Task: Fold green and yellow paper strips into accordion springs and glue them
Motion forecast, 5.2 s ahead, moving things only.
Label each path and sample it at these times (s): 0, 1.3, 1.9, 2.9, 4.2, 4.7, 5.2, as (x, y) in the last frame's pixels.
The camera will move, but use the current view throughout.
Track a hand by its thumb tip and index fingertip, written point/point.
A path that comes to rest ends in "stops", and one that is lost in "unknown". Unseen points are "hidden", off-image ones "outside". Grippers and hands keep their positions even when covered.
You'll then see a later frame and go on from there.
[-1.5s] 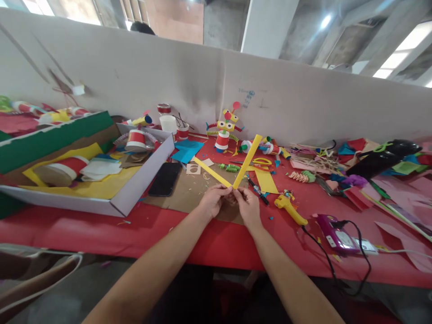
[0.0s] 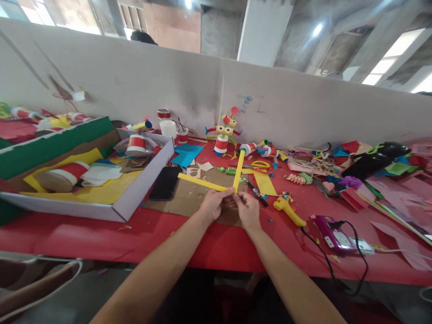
joined pair of yellow paper strips: (235, 188) (216, 169) (221, 175) stops
left hand: (235, 189)/(233, 191) (217, 172)/(215, 173) (222, 175)/(220, 178) (224, 178)/(226, 177) (225, 177)/(223, 177) (223, 176)/(222, 173) (222, 178)/(220, 176)
right hand: (234, 193)/(232, 196) (222, 177)/(222, 179) (224, 176)/(221, 181) (225, 178)/(223, 177) (227, 177)/(223, 181) (228, 171)/(225, 177) (226, 176)/(224, 176)

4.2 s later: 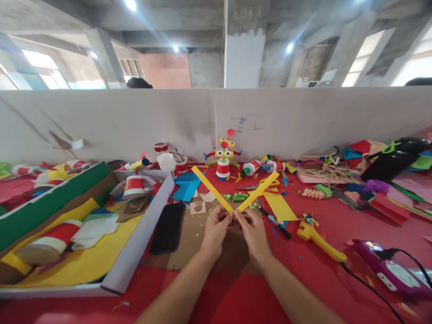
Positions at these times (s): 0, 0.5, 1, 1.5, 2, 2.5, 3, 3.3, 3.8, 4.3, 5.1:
right hand: (238, 211)/(234, 215) (238, 204)/(235, 210) (236, 210)/(234, 209) (237, 210)/(235, 207) (235, 214)/(234, 209) (234, 214)/(232, 204) (234, 212)/(233, 209) (234, 211)/(233, 212) (233, 212)/(232, 211) (235, 212)/(234, 212) (234, 213)/(230, 211)

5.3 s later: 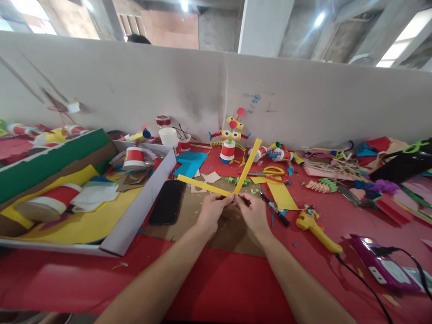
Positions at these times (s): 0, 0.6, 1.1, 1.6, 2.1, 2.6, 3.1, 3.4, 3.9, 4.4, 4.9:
right hand: (236, 195)/(233, 196) (235, 195)/(233, 198) (241, 192)/(239, 190) (237, 195)/(236, 190) (235, 197)/(233, 186) (238, 194)/(235, 193) (241, 192)/(238, 201) (243, 191)/(240, 198) (245, 189)/(240, 184) (238, 194)/(233, 189) (240, 192)/(238, 192)

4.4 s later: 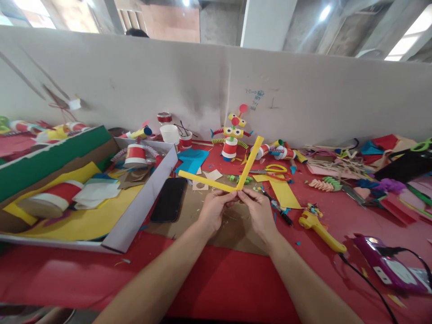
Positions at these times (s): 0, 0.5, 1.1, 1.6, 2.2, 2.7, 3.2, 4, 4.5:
right hand: (240, 192)/(235, 188) (242, 190)/(240, 190) (240, 192)/(239, 191) (238, 195)/(237, 191) (238, 194)/(235, 189) (239, 192)/(235, 193) (239, 192)/(236, 199) (242, 188)/(239, 199) (238, 193)/(235, 190)

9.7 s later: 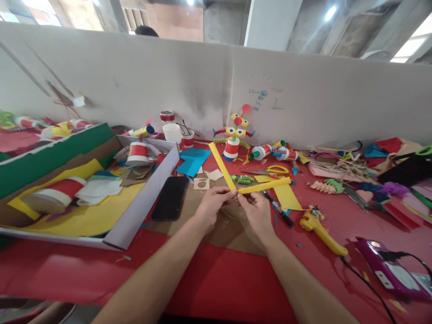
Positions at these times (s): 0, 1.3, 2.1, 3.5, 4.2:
right hand: (239, 194)/(237, 194) (241, 192)/(237, 191) (242, 193)/(241, 188) (243, 192)/(241, 185) (245, 190)/(244, 187)

